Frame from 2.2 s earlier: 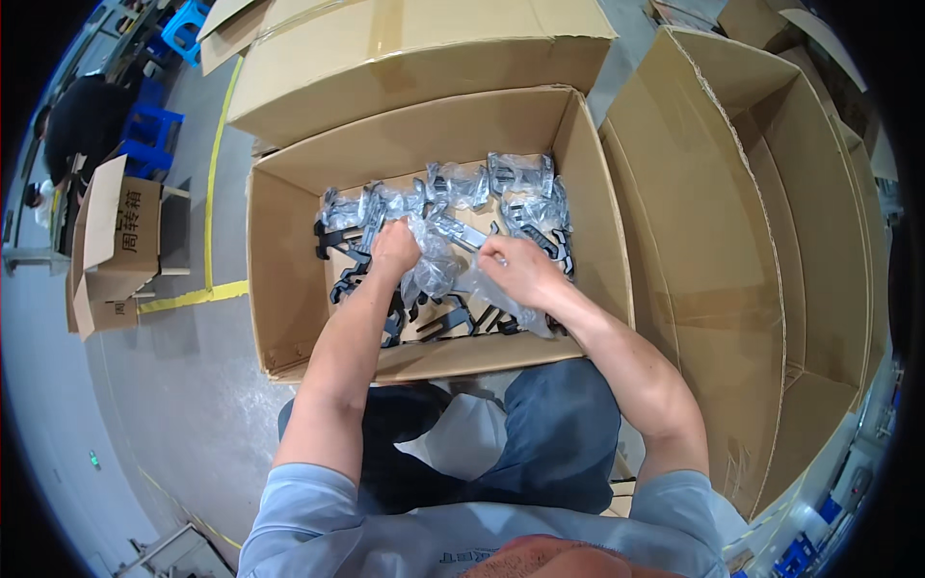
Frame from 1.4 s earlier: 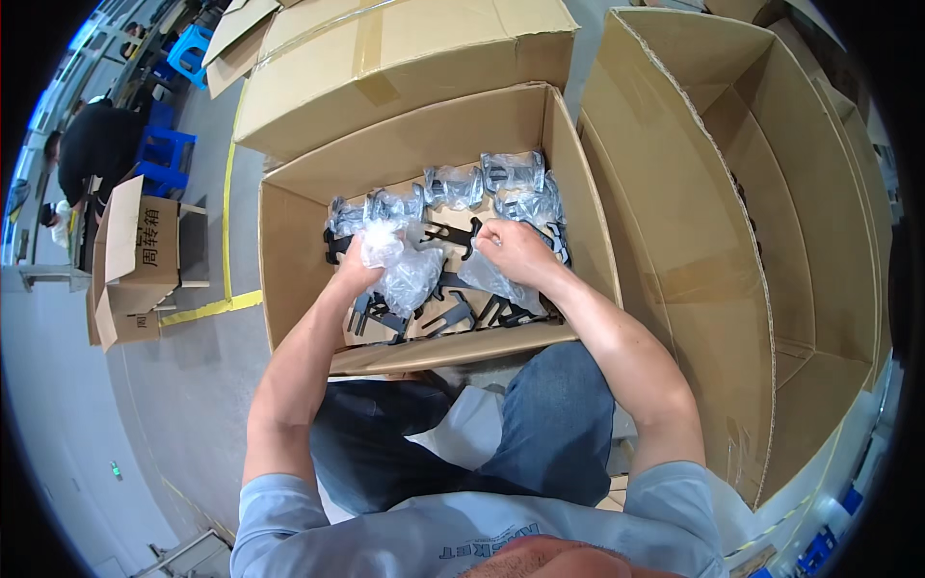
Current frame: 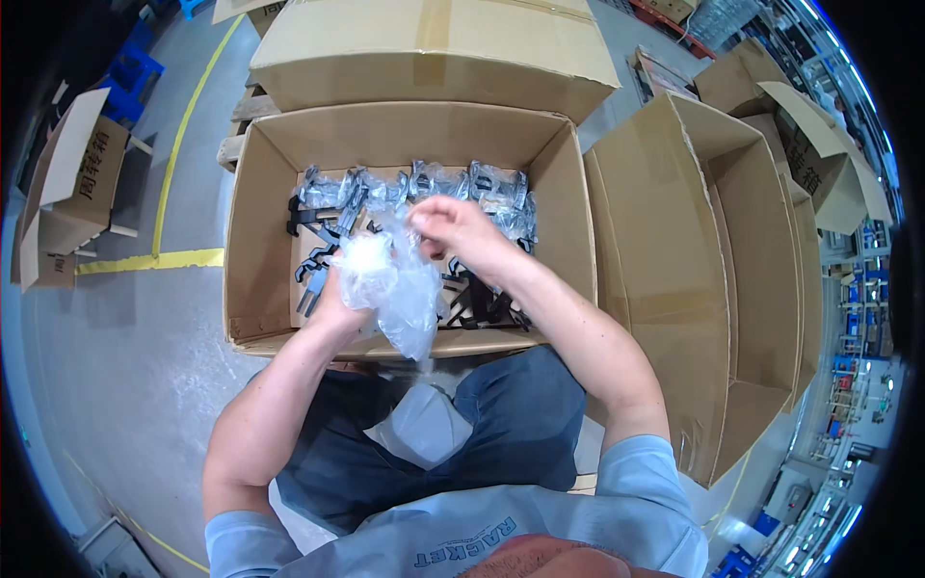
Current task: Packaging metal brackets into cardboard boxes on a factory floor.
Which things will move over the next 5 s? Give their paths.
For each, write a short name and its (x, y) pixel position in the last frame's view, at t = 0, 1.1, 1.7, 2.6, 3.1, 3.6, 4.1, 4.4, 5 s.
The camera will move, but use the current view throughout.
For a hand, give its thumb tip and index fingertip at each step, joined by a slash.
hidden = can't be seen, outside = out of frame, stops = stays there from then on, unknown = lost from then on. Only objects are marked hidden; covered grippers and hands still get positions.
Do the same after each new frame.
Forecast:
bunch of clear plastic bags: (393, 289) (402, 285) (411, 285) (420, 311) (419, 304) (411, 291) stops
small clear plastic bag: (507, 221) (483, 223) (476, 228) (450, 250) hidden hidden hidden hidden hidden
small clear plastic bag: hidden hidden hidden (518, 225) (514, 229) (530, 208) (504, 213) (503, 209) (519, 225)
black forked metal bracket: hidden hidden hidden (451, 222) (469, 233) (453, 248) (457, 246) (472, 235) (474, 229)
left hand: (393, 267)/(390, 242) (410, 268)/(407, 254) (407, 264)/(402, 228) (419, 295)/(418, 272) (415, 287)/(414, 267) (404, 276)/(400, 255) (407, 276)/(403, 257) stops
right hand: (419, 223)/(411, 224) (497, 203)/(500, 207) (493, 206)/(495, 212) (526, 211)/(533, 213) (529, 207)/(532, 209) (551, 195)/(557, 195) (538, 204)/(542, 204) (520, 224)/(521, 211) (535, 226)/(541, 225)

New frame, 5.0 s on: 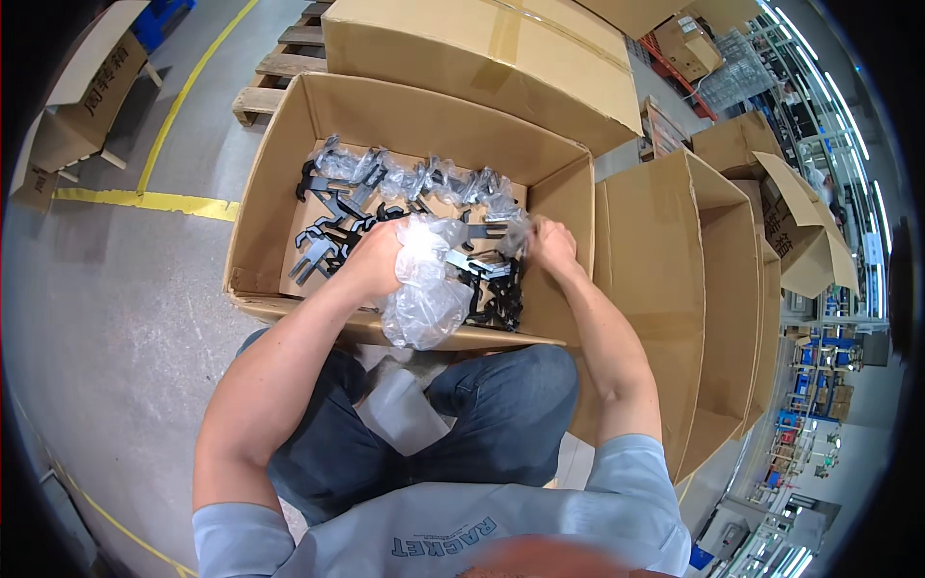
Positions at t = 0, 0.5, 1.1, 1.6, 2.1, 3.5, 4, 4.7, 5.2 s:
bunch of clear plastic bags: (426, 280) (432, 296) (450, 354) (456, 336) (439, 311) (464, 358) (439, 304) (436, 315) (465, 370)
small clear plastic bag: (515, 236) (451, 229) hidden hidden hidden hidden hidden hidden hidden
small clear plastic bag: (496, 192) (496, 192) (496, 204) (511, 199) (534, 220) (505, 210) (540, 194) (454, 251) hidden
black forked metal bracket: hidden hidden hidden (511, 206) (529, 231) (504, 216) (508, 189) stops
left hand: (426, 263)/(425, 244) (434, 268)/(438, 250) (464, 325)/(464, 307) (468, 317)/(464, 296) (436, 288)/(433, 274) (457, 318)/(468, 306) (433, 276)/(436, 258) (434, 291)/(439, 275) (464, 323)/(478, 314)
right hand: (530, 239)/(534, 240) (463, 251)/(458, 247) (513, 223)/(512, 231) (530, 203)/(526, 212) (552, 209)/(558, 214) (525, 188)/(528, 188) (564, 181)/(565, 183) (464, 217)/(458, 220) (483, 179)/(487, 180)

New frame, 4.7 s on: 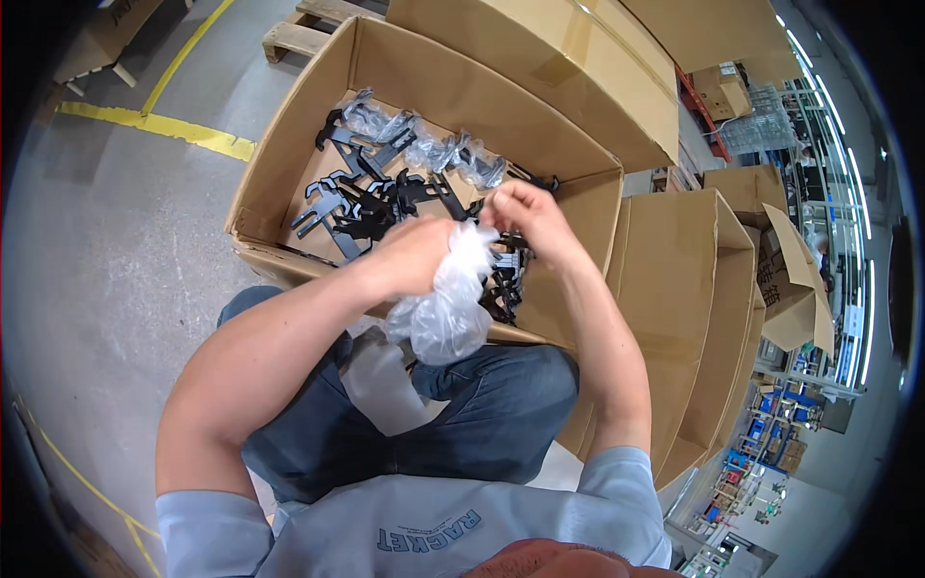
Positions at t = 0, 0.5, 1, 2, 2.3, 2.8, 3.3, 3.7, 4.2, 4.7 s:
bunch of clear plastic bags: (451, 296) (482, 359) (474, 338) (469, 326) (478, 347) (489, 365) (480, 349) (481, 353) (481, 354) (491, 370)
small clear plastic bag: (483, 166) (486, 173) (484, 186) (525, 185) (500, 183) (487, 195) (507, 206) (501, 213) (524, 197) (464, 200)
small clear plastic bag: hidden (452, 157) (452, 157) (452, 157) (452, 157) (449, 162) (473, 184) (476, 188) (495, 169) (453, 190)
left hand: (454, 270)/(461, 255) (488, 310)/(502, 304) (483, 296)/(493, 290) (475, 299)/(479, 281) (478, 300)/(492, 293) (497, 315)/(504, 305) (484, 303)/(496, 294) (485, 306)/(499, 295) (482, 307)/(496, 296) (497, 317)/(506, 306)
right hand: (496, 202)/(489, 203) (505, 167)/(508, 169) (511, 181)/(514, 191) (546, 171)/(541, 177) (508, 160)/(508, 163) (470, 160)/(473, 156) (492, 162)/(496, 162) (489, 166)/(494, 170) (516, 147)/(517, 150) (453, 160)/(459, 173)

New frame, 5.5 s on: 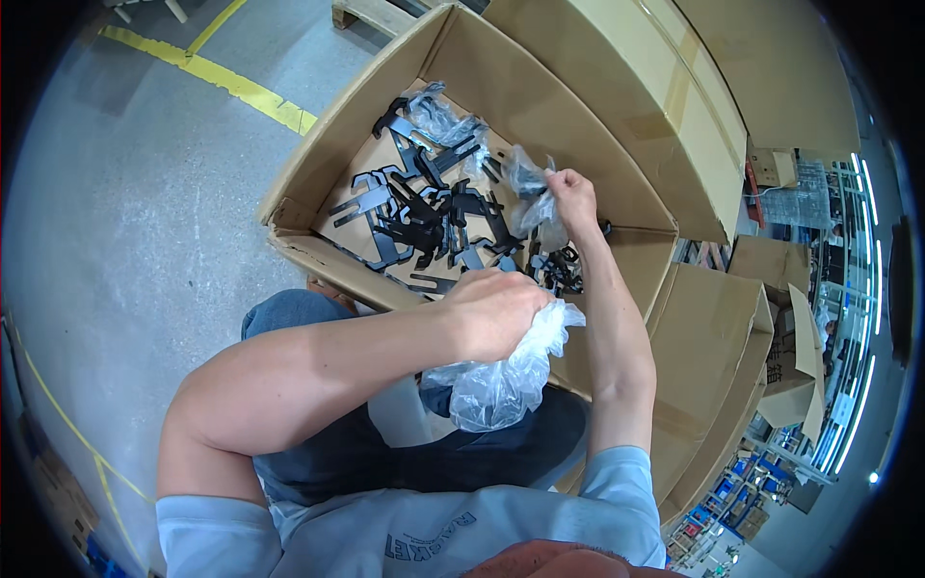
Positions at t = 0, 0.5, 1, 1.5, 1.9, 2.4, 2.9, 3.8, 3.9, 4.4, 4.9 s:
bunch of clear plastic bags: (509, 371) (501, 325) (514, 305) (504, 238) (574, 223) (558, 244) (543, 243) (592, 432) (577, 486) (558, 426) (553, 424)
small clear plastic bag: (541, 220) (560, 226) hidden hidden hidden hidden hidden hidden hidden hidden hidden
small clear plastic bag: (530, 211) (556, 213) hidden hidden hidden hidden hidden hidden hidden hidden hidden
small clear plastic bag: (523, 172) (559, 192) (546, 249) hidden hidden hidden hidden hidden hidden hidden hidden
small clear plastic bag: hidden hidden (476, 163) (476, 163) (476, 163) (476, 163) (476, 163) (476, 163) (476, 163) (480, 177) (466, 190)
left hand: (511, 321)/(532, 317) (510, 285)/(515, 276) (531, 280)/(541, 254) (537, 249)/(549, 246) (570, 261)/(575, 217) (539, 264)/(571, 216) (535, 252)/(552, 231) (578, 415)/(575, 402) (561, 445)/(560, 437) (547, 395)/(559, 379) (539, 394)/(547, 380)
right hand: (552, 175)/(550, 189) (574, 187)/(574, 202) (555, 255)/(547, 251) (495, 276)/(527, 222) (558, 243)/(561, 212) (562, 255)/(538, 228) (532, 271)/(540, 253) (532, 186)/(526, 181) (510, 164)/(510, 158) (488, 143)/(492, 142) (478, 155)/(483, 162)

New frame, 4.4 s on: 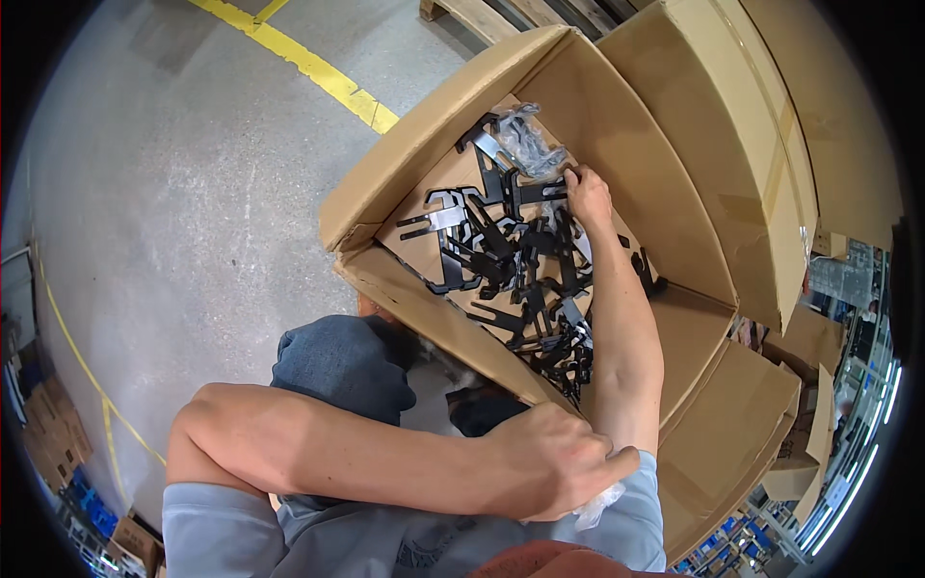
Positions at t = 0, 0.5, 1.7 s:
small clear plastic bag: (558, 211) (543, 223) (577, 213)
left hand: (594, 472)/(609, 460) (585, 465)/(596, 454) (577, 458)/(593, 443)
right hand: (570, 174)/(574, 173) (560, 186)/(562, 193) (610, 172)/(609, 174)

